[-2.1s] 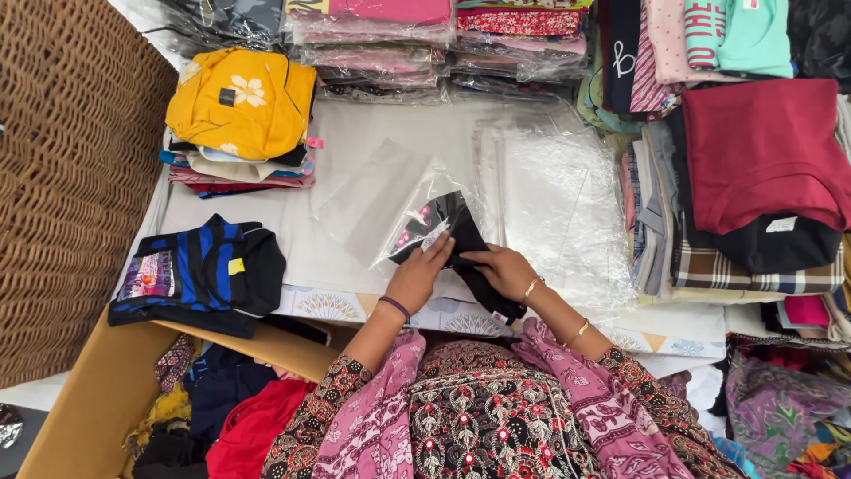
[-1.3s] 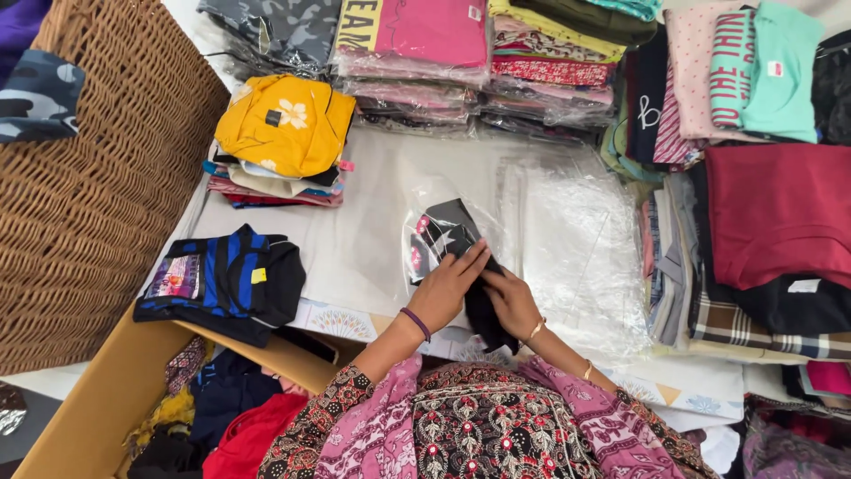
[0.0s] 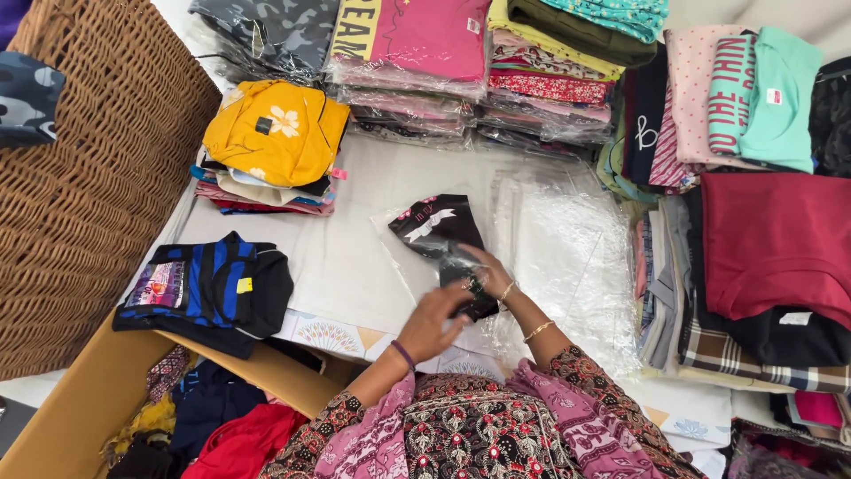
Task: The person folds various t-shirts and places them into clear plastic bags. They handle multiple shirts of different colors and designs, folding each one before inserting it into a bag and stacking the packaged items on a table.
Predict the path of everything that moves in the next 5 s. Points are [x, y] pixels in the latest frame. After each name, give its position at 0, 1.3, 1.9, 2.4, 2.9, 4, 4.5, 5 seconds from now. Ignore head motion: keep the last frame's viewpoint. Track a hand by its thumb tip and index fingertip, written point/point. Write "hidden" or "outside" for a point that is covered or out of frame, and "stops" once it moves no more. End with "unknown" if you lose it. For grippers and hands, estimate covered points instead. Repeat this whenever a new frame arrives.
black butterfly-print t-shirt: [444, 249] [417, 242] [417, 240] [417, 241] [420, 235] [408, 206] [420, 242] [423, 243]
clear plastic bag: [439, 249] [417, 243] [417, 246] [417, 245] [419, 237] [407, 206] [419, 241] [422, 241]
left hand: [466, 319]/[468, 293] [387, 244]/[376, 221] [392, 325]/[402, 287] [398, 353]/[397, 311] [391, 290]/[389, 292] [367, 260]/[367, 256] [404, 254]/[383, 222] [413, 257]/[394, 225]
right hand: [466, 268]/[457, 245] [423, 311]/[423, 268] [499, 295]/[476, 281] [495, 281]/[488, 278] [487, 273]/[491, 277] [477, 194]/[472, 183] [473, 234]/[488, 201] [446, 236]/[458, 206]

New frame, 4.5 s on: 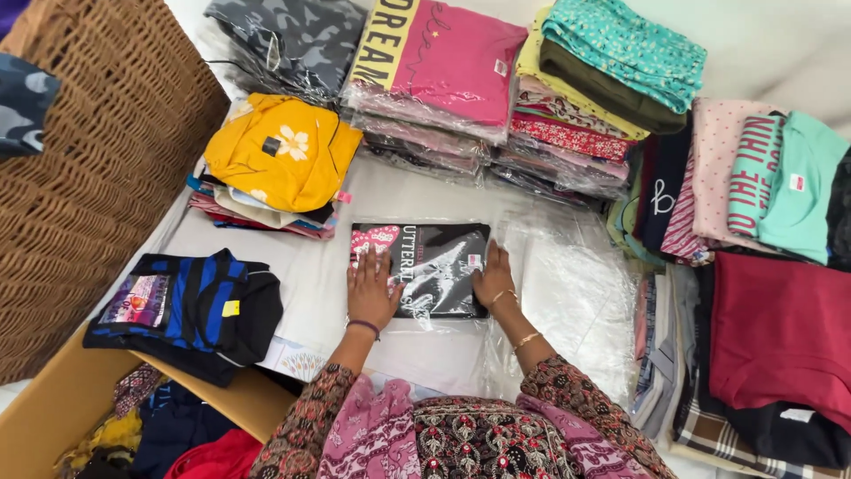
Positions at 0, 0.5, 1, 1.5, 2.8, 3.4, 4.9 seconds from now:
black butterfly-print t-shirt: [420, 270] [423, 269] [420, 271] [423, 267] [425, 149] [459, 31] [465, 41]
clear plastic bag: [420, 271] [421, 264] [421, 263] [425, 261] [425, 154] [461, 29] [464, 44]
left hand: [403, 284]/[386, 248] [412, 287]/[397, 252] [425, 269]/[411, 234] [425, 266]/[411, 233] [333, 192]/[331, 164] [379, 61]/[370, 51] [454, 306]/[449, 286]
right hand: [475, 270]/[494, 238] [449, 269]/[464, 239] [441, 258]/[458, 229] [445, 258]/[462, 227] [506, 193]/[502, 168] [516, 71]/[507, 73] [594, 270]/[596, 276]

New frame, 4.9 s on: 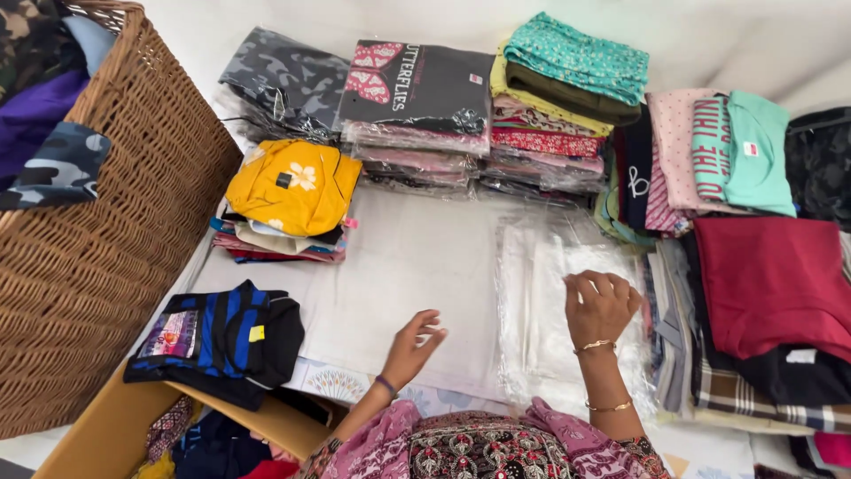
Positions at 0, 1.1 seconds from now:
clear plastic bag: [565, 306] [402, 277]
left hand: [445, 333]/[439, 314] [376, 266]/[377, 260]
right hand: [571, 276]/[574, 282] [454, 360]/[472, 294]

